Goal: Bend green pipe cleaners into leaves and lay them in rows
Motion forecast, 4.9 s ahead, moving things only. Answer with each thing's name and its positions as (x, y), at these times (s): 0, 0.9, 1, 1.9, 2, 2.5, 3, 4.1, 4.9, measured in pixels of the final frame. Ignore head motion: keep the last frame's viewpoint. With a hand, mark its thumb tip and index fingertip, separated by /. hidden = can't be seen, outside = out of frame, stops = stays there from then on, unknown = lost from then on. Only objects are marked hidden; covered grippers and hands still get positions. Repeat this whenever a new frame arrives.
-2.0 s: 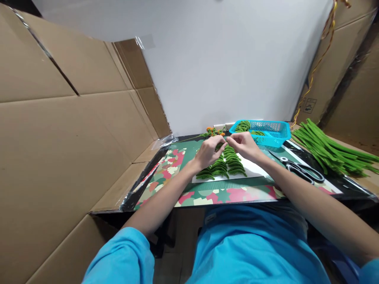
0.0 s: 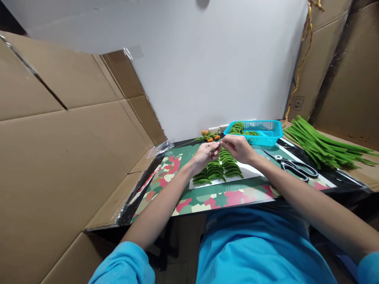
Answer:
left hand: (222, 143)/(220, 150) (224, 144)/(220, 149) (224, 147)/(221, 149) (223, 147)/(221, 148) (223, 144)/(220, 149) (222, 146)/(221, 149) (219, 148)/(221, 145) (224, 149)/(218, 153) (227, 151)/(223, 150)
right hand: (221, 143)/(225, 149) (219, 142)/(228, 150) (220, 141)/(228, 149) (220, 143)/(229, 149) (220, 145)/(225, 149) (221, 146)/(228, 151) (222, 144)/(227, 149) (224, 141)/(218, 144) (221, 143)/(219, 145)

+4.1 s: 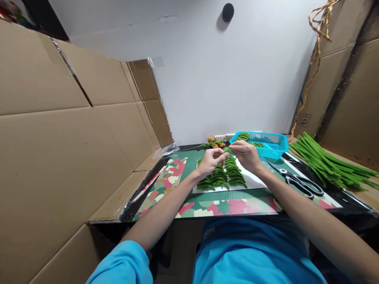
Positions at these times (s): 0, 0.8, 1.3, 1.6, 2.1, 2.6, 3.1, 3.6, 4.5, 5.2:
short green pipe cleaner leaf: (227, 149) (229, 151) (229, 152) (228, 151) (225, 151) (225, 154) (228, 154) (227, 151) (239, 157) hidden
short green pipe cleaner leaf: hidden hidden hidden hidden hidden hidden hidden hidden (221, 153) (229, 155)
left hand: (232, 155)/(225, 159) (234, 157)/(230, 157) (235, 160)/(227, 161) (233, 156)/(226, 156) (224, 155)/(223, 161) (224, 155)/(222, 163) (231, 154)/(228, 164) (228, 151)/(227, 155) (226, 153)/(220, 152) (230, 156)/(232, 155)
right hand: (231, 148)/(226, 151) (229, 149)/(226, 152) (228, 151)/(225, 152) (232, 151)/(229, 151) (229, 152)/(226, 150) (226, 151)/(230, 161) (224, 153)/(233, 160) (227, 155)/(234, 160) (243, 159)/(242, 161) (229, 156)/(232, 153)

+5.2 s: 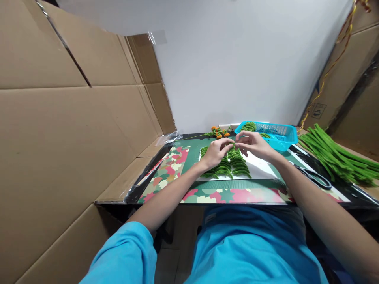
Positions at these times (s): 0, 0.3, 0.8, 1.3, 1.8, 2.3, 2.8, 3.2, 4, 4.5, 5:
short green pipe cleaner leaf: (233, 144) (233, 144) (232, 145) (232, 144) (231, 144) (230, 143) (232, 144) (231, 142) (232, 141) (230, 141) (241, 140)
left hand: (234, 145)/(236, 144) (232, 143)/(232, 144) (232, 144)/(232, 145) (233, 144)/(231, 145) (233, 144)/(233, 143) (233, 144)/(231, 142) (234, 145)/(233, 143) (233, 143)/(229, 142) (234, 142)/(232, 144) (230, 145)/(230, 143) (226, 143)/(228, 143)
right hand: (234, 145)/(236, 142) (232, 147)/(234, 148) (231, 147)/(232, 150) (232, 147)/(233, 151) (231, 145)/(233, 149) (230, 146)/(231, 148) (230, 145)/(234, 147) (231, 144)/(229, 141) (231, 140)/(233, 145) (233, 143)/(228, 143) (244, 138)/(240, 136)

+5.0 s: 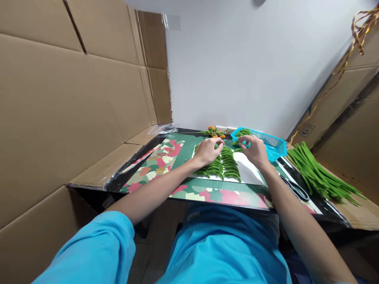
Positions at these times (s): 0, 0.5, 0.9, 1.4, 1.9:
left hand: (222, 144)/(224, 145) (222, 144)/(223, 146) (222, 145)/(224, 147) (220, 140)/(222, 143) (218, 137)/(221, 139)
right hand: (240, 143)/(237, 141) (242, 152)/(238, 151) stops

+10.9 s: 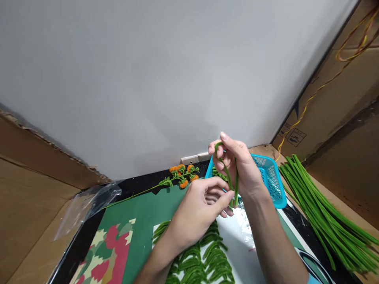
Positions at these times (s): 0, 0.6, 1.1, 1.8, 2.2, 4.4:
long green pipe cleaner: (222, 150) (220, 145) (226, 138) (224, 153) (220, 153) (203, 168)
left hand: (241, 196)/(234, 200) (237, 191)/(230, 194) (227, 184)/(217, 189) (216, 179)/(212, 186) (214, 176)/(211, 184) unknown
right hand: (221, 135)/(222, 158) (218, 137)/(219, 160) (234, 128)/(223, 149) (226, 136)/(223, 144) (230, 134)/(221, 140) (217, 176)/(213, 178)

